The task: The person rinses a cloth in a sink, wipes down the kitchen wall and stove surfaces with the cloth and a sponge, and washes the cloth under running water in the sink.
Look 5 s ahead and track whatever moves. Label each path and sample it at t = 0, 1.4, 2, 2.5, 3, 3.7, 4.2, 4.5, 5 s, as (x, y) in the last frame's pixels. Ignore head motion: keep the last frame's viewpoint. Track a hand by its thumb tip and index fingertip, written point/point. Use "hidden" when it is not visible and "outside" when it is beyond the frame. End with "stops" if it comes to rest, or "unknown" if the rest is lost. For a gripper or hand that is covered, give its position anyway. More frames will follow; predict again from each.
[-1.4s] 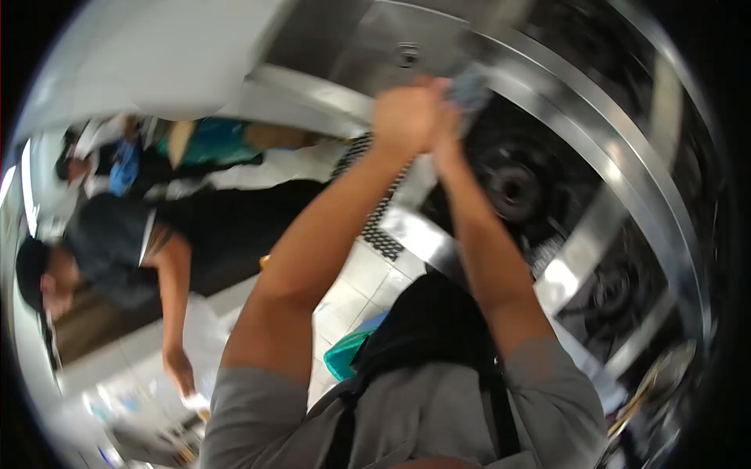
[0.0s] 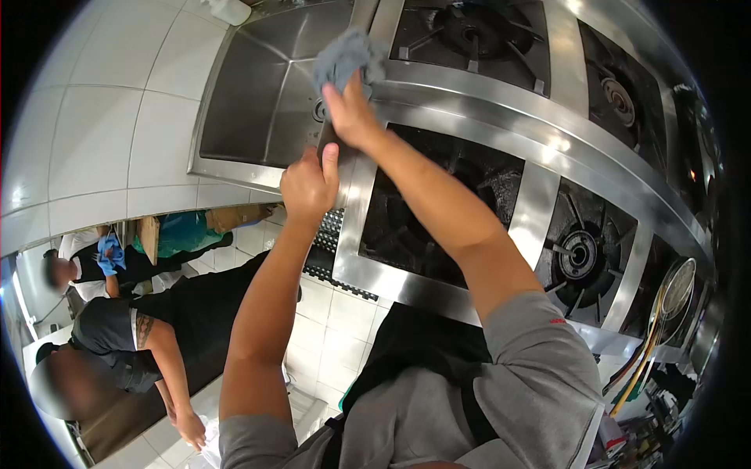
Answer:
gray cleaning cloth: (347, 62) outside (552, 33) (545, 202) (519, 86) outside outside (655, 171) (566, 48)
left hand: (334, 143)/(318, 164) (337, 157)/(317, 166) (339, 158)/(320, 162) (339, 159)/(315, 145) (326, 145)/(322, 144) (325, 145)/(320, 147) (321, 148)/(316, 153) (328, 147)/(320, 159) (330, 142)/(322, 161)
right hand: (325, 86)/(344, 63) outside (555, 45)/(555, 48) (577, 188)/(572, 184) (508, 110)/(513, 90) outside outside (665, 175)/(668, 158) (555, 61)/(561, 41)

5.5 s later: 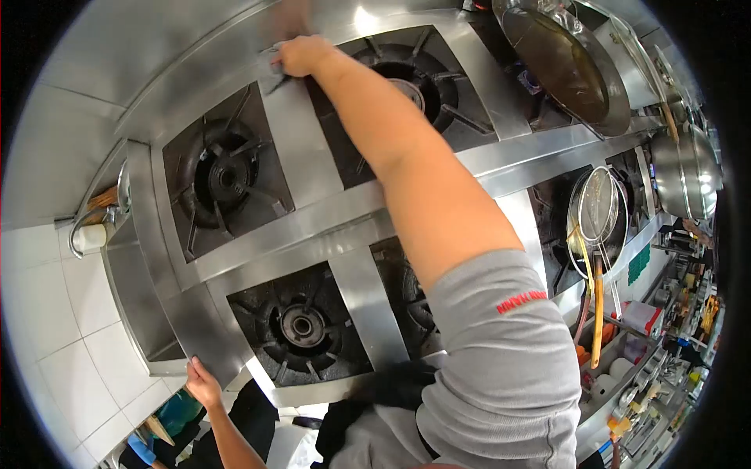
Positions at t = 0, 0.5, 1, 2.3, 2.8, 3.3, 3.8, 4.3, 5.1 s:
gray cleaning cloth: (273, 67) outside hidden hidden (148, 176) (378, 361) (65, 161) (130, 100) outside
right hand: (279, 61)/(282, 54) outside outside (141, 84)/(189, 80) (150, 163)/(151, 155) (420, 349)/(371, 333) (79, 150)/(64, 165) (151, 109)/(131, 93) outside

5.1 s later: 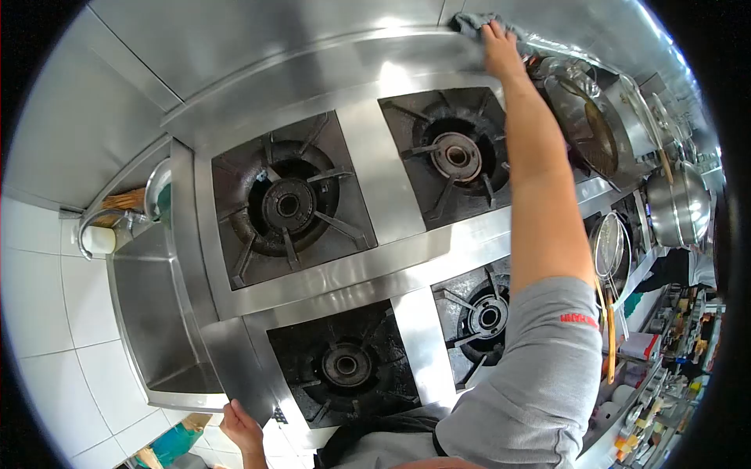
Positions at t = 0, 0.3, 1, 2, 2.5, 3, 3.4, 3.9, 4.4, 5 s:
gray cleaning cloth: (481, 27) (350, 141) outside (158, 388) (167, 310) (135, 269) (127, 271) (132, 272) (136, 278) (134, 266)
chrome gooseneck faucet: (97, 216) (97, 216) (97, 216) (97, 216) (96, 234) (89, 237) stops
left hand: (233, 398)/(241, 410) (234, 400)/(240, 412) (233, 441)/(233, 435) (124, 274)/(137, 272) (112, 220)/(125, 212) (131, 249)/(134, 249) (113, 254)/(114, 256) (142, 285)/(146, 272) (119, 243)/(129, 249) (134, 270)/(140, 259)
right hand: (488, 43)/(478, 23) (389, 140)/(385, 120) outside (151, 382)/(159, 372) (161, 301)/(180, 306) (121, 252)/(132, 247) (125, 265)/(133, 257) (115, 259)/(120, 259) (133, 246)/(132, 255) (118, 235)/(120, 236)

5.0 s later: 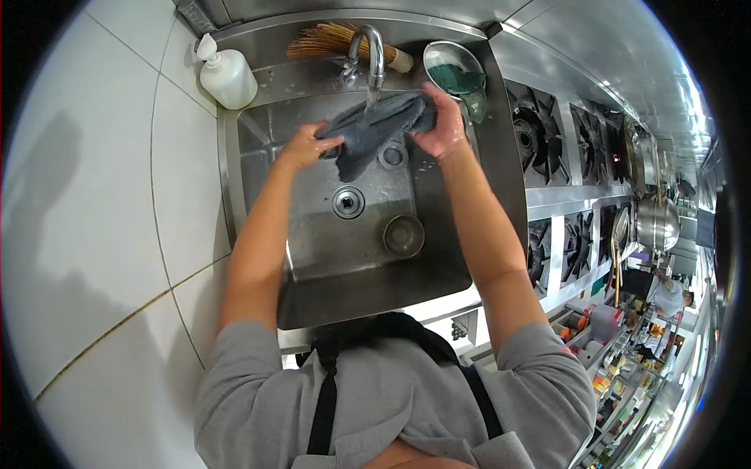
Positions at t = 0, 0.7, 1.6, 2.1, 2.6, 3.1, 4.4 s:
gray cleaning cloth: (373, 129) (353, 162) (340, 144) (339, 146) (391, 179) (411, 222) hidden
left hand: (342, 136)/(337, 125) (352, 117)/(342, 124) (352, 124)/(343, 138) (337, 96)/(332, 93) (383, 156)/(385, 140) (395, 187)/(407, 171) (406, 255)/(412, 240)
right hand: (426, 82)/(401, 83) (350, 120)/(336, 133) (353, 126)/(341, 131) (350, 139)/(347, 135) (404, 135)/(400, 133) (465, 241)/(465, 231) (420, 277)/(422, 262)

